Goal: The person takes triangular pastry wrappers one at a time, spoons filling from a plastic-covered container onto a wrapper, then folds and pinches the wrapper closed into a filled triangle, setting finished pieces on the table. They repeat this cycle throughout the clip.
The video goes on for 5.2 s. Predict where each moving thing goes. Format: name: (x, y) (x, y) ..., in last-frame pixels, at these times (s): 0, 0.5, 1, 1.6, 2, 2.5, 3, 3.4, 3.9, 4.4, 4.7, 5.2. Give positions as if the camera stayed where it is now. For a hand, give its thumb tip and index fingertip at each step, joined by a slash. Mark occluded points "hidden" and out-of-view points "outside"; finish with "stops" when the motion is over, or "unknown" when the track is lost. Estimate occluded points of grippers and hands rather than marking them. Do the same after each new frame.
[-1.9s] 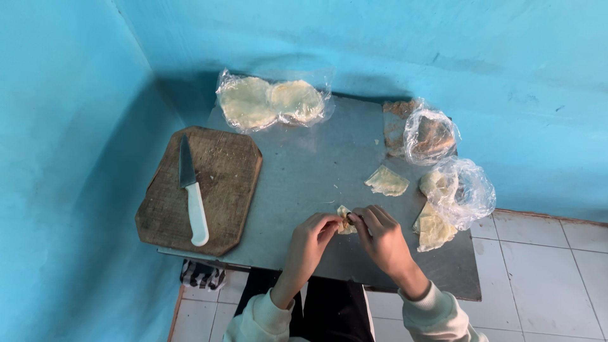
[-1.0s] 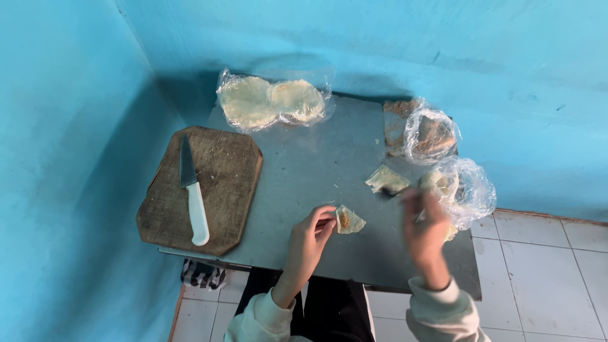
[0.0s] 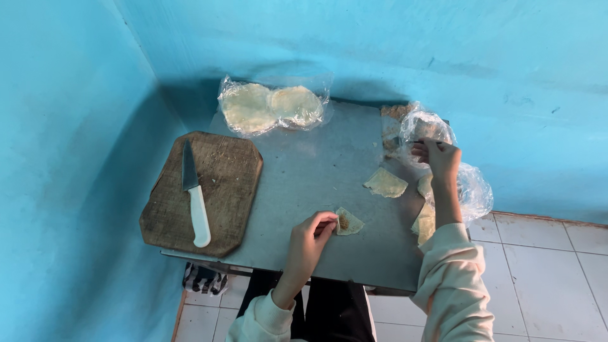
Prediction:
small black spoon: (414, 143) (429, 168) (361, 219) (350, 226) (350, 227) (370, 216) (413, 150) (416, 152) (424, 156) stops
right hand: (425, 130)/(418, 131) (460, 174)/(446, 170) (372, 224)/(370, 216) (358, 238)/(358, 229) (359, 242)/(359, 231) (382, 232)/(380, 227) (416, 144)/(415, 145) (409, 160)/(416, 148) (365, 235)/(367, 224) (360, 230)/(363, 219) (354, 231)/(360, 214) (353, 239)/(355, 217)

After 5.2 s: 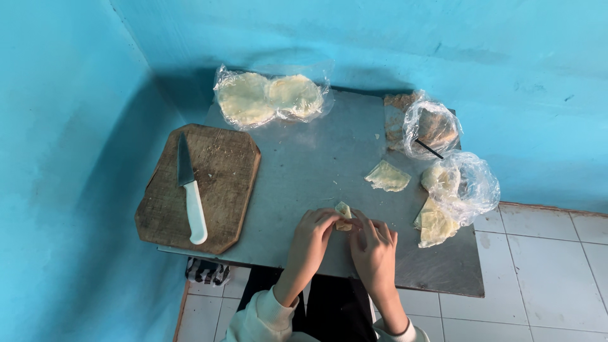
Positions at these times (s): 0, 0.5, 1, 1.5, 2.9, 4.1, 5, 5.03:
triangular pastry wrapper with filling: (343, 217) (339, 214) (332, 218) stops
left hand: (333, 224)/(339, 213) (330, 235)/(335, 225) (327, 244)/(327, 233) (327, 236)/(323, 232) (329, 235)/(329, 227) (330, 235)/(330, 223) (329, 228)/(329, 219) (330, 228)/(330, 219)
right hand: (354, 233)/(356, 210) (357, 242)/(344, 226) (348, 241)/(338, 227) (342, 243)/(338, 229) (344, 237)/(339, 223) (344, 237)/(341, 224) (343, 229)/(343, 219) (343, 229)/(343, 219)

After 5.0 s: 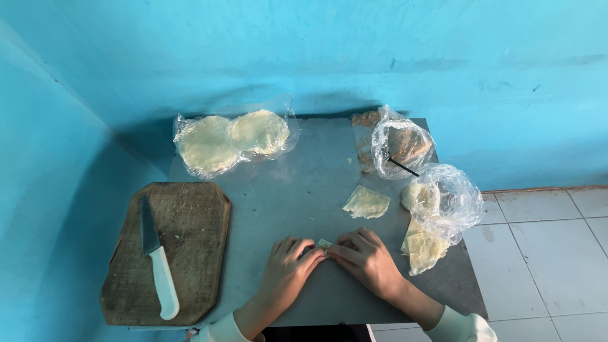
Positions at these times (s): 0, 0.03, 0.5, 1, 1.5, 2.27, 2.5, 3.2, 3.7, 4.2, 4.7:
left hand: (320, 260)/(319, 252) (321, 260)/(320, 251) (320, 261)/(322, 249) (324, 264)/(322, 252) (322, 258)/(320, 251) (322, 256)/(320, 245) (323, 255)/(321, 248) (321, 252)/(320, 243) stops

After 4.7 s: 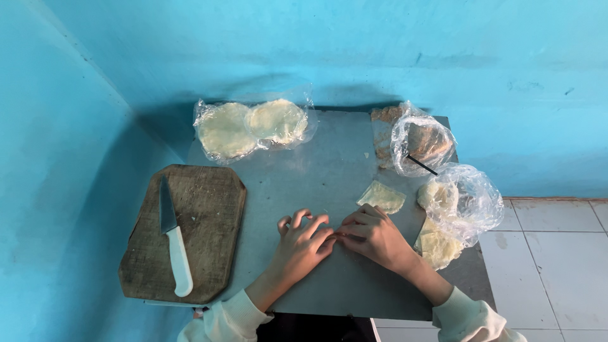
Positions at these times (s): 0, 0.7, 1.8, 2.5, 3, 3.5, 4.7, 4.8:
triangular pastry wrapper with filling: (336, 236) (335, 235) (332, 230) (331, 226) (332, 223) (333, 221) hidden hidden
left hand: (332, 241)/(330, 233) (331, 241)/(329, 231) (327, 235)/(324, 228) (320, 235)/(323, 226) (321, 233)/(324, 221) (322, 234)/(327, 218) (334, 272)/(334, 196) (333, 272)/(334, 196)
right hand: (343, 242)/(340, 233) (346, 242)/(341, 232) (345, 239)/(338, 227) (350, 232)/(335, 220) (349, 228)/(335, 208) (344, 229)/(340, 213) (361, 242)/(363, 237) (361, 240)/(364, 233)

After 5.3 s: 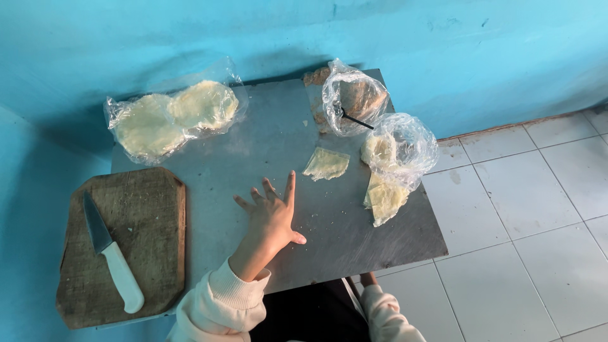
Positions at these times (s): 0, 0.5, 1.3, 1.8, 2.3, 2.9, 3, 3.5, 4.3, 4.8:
plain triangular pastry wrapper: (326, 164) (326, 164) (331, 165) (326, 163) (326, 162) (325, 163) (325, 164) (329, 157) (300, 216) (301, 219)
left hand: (303, 243)/(289, 171) (306, 220)/(297, 170) (303, 182)/(319, 149) (304, 181)/(311, 143) (309, 184)/(313, 145) (308, 180)/(313, 142) (308, 179)/(313, 142) (321, 163)/(296, 133) (296, 213)/(288, 215) (284, 223)/(283, 222)
right hand: (326, 229)/(332, 214) (391, 299)/(385, 294) (347, 165)/(350, 159) (345, 157)/(347, 153) (345, 154)/(345, 145) (342, 157)/(342, 146) (344, 158)/(342, 147) (350, 147)/(350, 141) (322, 215)/(325, 206) (414, 192)/(420, 175)

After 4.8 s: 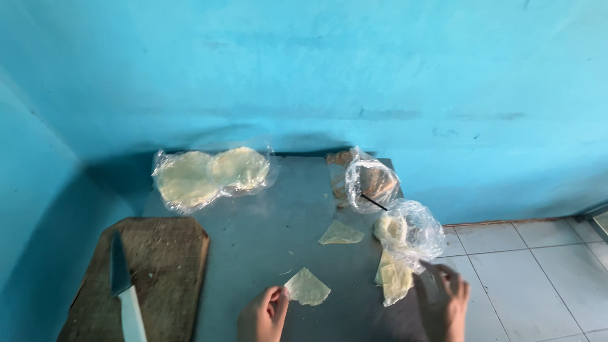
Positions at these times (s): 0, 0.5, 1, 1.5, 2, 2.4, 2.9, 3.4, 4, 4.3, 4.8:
plain triangular pastry wrapper: (307, 288) (303, 288) (304, 286) (306, 283) (308, 283) (308, 283) (310, 283) stops
left hand: (285, 290)/(283, 289) (283, 288)/(280, 288) (285, 287)/(282, 288) (292, 288)/(283, 281) (292, 286)/(285, 285) (293, 288)/(284, 271) (294, 285)/(288, 280) (301, 286)/(294, 281) (300, 281)/(293, 272) (308, 286)/(305, 268) (303, 283)/(293, 263)
right hand: (416, 276)/(422, 260) (401, 258)/(403, 247) (403, 260)/(413, 245) (433, 247)/(430, 235) (401, 227)/(396, 221) (393, 217)/(393, 213) (391, 214)/(393, 207) (426, 236)/(414, 223) (339, 276)/(317, 262) (334, 267)/(324, 243) (330, 262)/(318, 244)

